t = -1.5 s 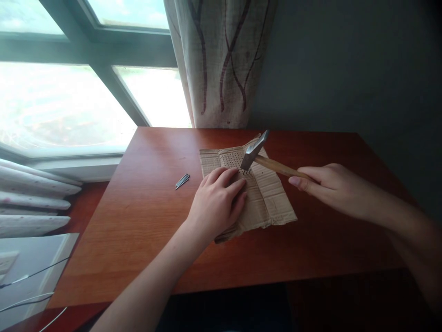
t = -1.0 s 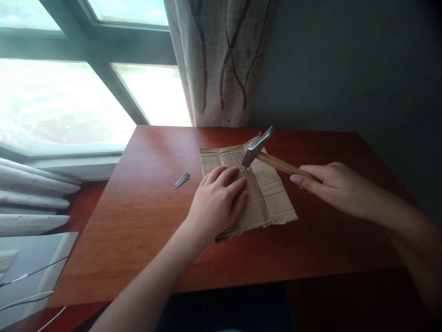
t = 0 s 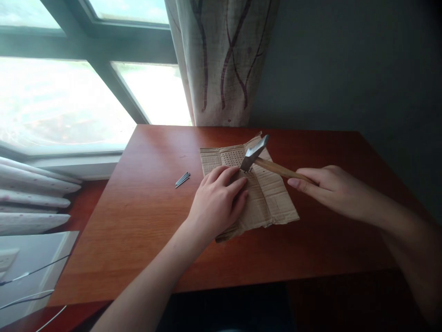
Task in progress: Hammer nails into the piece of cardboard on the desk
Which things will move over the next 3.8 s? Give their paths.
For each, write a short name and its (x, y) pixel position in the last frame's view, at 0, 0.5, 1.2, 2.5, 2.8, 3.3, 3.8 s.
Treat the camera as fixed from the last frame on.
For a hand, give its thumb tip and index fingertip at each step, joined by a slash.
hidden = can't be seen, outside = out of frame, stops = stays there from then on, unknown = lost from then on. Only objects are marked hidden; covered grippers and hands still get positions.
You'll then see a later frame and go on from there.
wooden-handled hammer: (272, 167) (299, 153) (345, 128) (348, 126) stops
small metal nail: hidden hidden hidden (194, 166) (244, 165) stops
left hand: (245, 193)/(248, 182) (244, 191)/(248, 182) (181, 181)/(181, 185) (198, 173)/(194, 168) (243, 168)/(243, 165) stops

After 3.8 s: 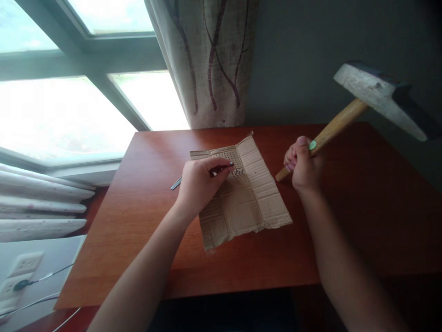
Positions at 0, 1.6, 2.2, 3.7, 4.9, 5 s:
wooden-handled hammer: (343, 119) (339, 120) hidden (264, 162) (266, 165) (270, 163)
left hand: (231, 168)/(232, 167) (230, 170)/(234, 171) (230, 171)/(233, 171) (230, 173)/(234, 173) (233, 200)/(237, 191) (233, 200)/(237, 191)

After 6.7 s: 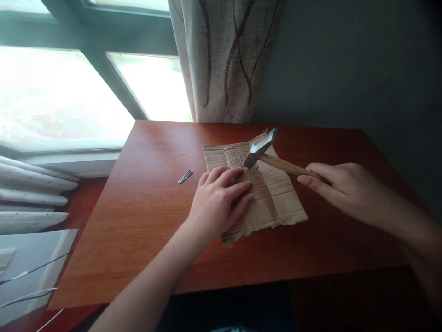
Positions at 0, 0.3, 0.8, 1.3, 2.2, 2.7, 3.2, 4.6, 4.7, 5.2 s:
wooden-handled hammer: (279, 163) (277, 163) (278, 163) (299, 135) (356, 122) (360, 127) (362, 132) (373, 134) stops
left hand: (250, 196)/(252, 187) (250, 195)/(252, 186) (250, 195)/(252, 185) (253, 197)/(256, 185) (252, 197)/(255, 186) (251, 197)/(255, 185) (214, 168)/(220, 164) (184, 174)/(183, 177) stops
right hand: (297, 179)/(320, 191) (296, 178)/(317, 191) (296, 178)/(318, 191) (307, 157)/(315, 171) (319, 132)/(318, 158) (322, 137)/(318, 160) (321, 142)/(315, 167) (328, 142)/(321, 168) stops

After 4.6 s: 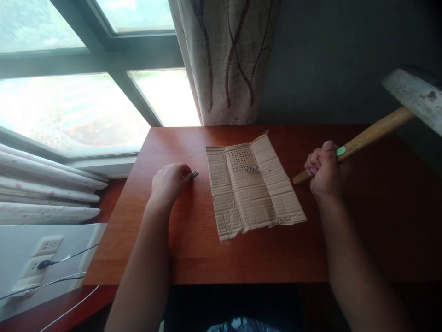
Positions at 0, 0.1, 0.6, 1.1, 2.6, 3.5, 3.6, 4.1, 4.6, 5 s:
wooden-handled hammer: (377, 130) (377, 130) (377, 131) (376, 129) (376, 128) (375, 129) (375, 129) (374, 129) (328, 126) (290, 154)
small metal nail: hidden hidden hidden (194, 156) (242, 163) (242, 163) (243, 163) (244, 167) stops
left hand: (190, 174)/(189, 177) (190, 174)/(189, 177) (192, 173)/(190, 176) (198, 157)/(195, 153) (241, 165)/(240, 164) (241, 166)/(241, 164) (241, 166)/(241, 164) (242, 167)/(242, 168) stops
right hand: (328, 140)/(324, 167) (329, 141)/(324, 167) (326, 141)/(323, 167) (329, 140)/(324, 167) (330, 140)/(322, 166) (330, 141)/(322, 166) (329, 140)/(322, 166) (325, 141)/(322, 167) (323, 153)/(318, 162) (312, 170)/(329, 188)

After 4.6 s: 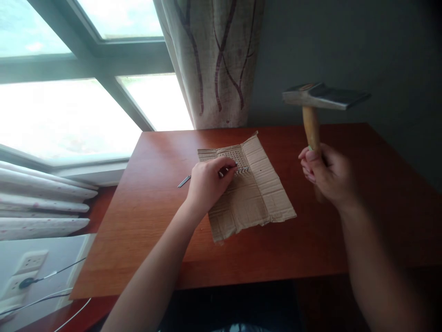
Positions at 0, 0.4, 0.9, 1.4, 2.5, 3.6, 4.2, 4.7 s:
wooden-handled hammer: (311, 127) (278, 154) (274, 152) (267, 160) (269, 159) (267, 162) (264, 164) (268, 159)
left hand: (234, 168)/(235, 169) (234, 169)/(235, 169) (234, 169)/(236, 169) (233, 171)/(236, 170) (240, 185)/(236, 169) stops
right hand: (308, 152)/(304, 161) (298, 169)/(315, 185) (295, 169)/(319, 185) (289, 172)/(313, 187) (287, 175)/(315, 190) (283, 178)/(308, 192) (280, 179)/(304, 192) (284, 175)/(305, 189)

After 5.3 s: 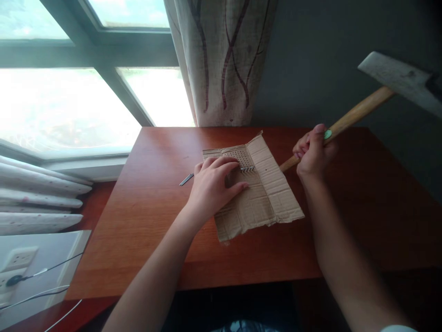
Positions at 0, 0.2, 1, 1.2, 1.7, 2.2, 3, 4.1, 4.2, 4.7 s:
wooden-handled hammer: (359, 111) (349, 115) (346, 113) (344, 115) (346, 116) (345, 116) (343, 116) (343, 117) (343, 117) (320, 115)
small metal nail: hidden hidden hidden hidden hidden (186, 159) (237, 164) (237, 165) (237, 165) (238, 169)
right hand: (323, 123)/(309, 145) (320, 126)/(311, 147) (311, 128)/(306, 153) (310, 130)/(306, 155) (311, 130)/(306, 155) (310, 130)/(305, 154) (307, 130)/(304, 155) (307, 130)/(304, 155) (307, 130)/(304, 156) (299, 134)/(301, 152)

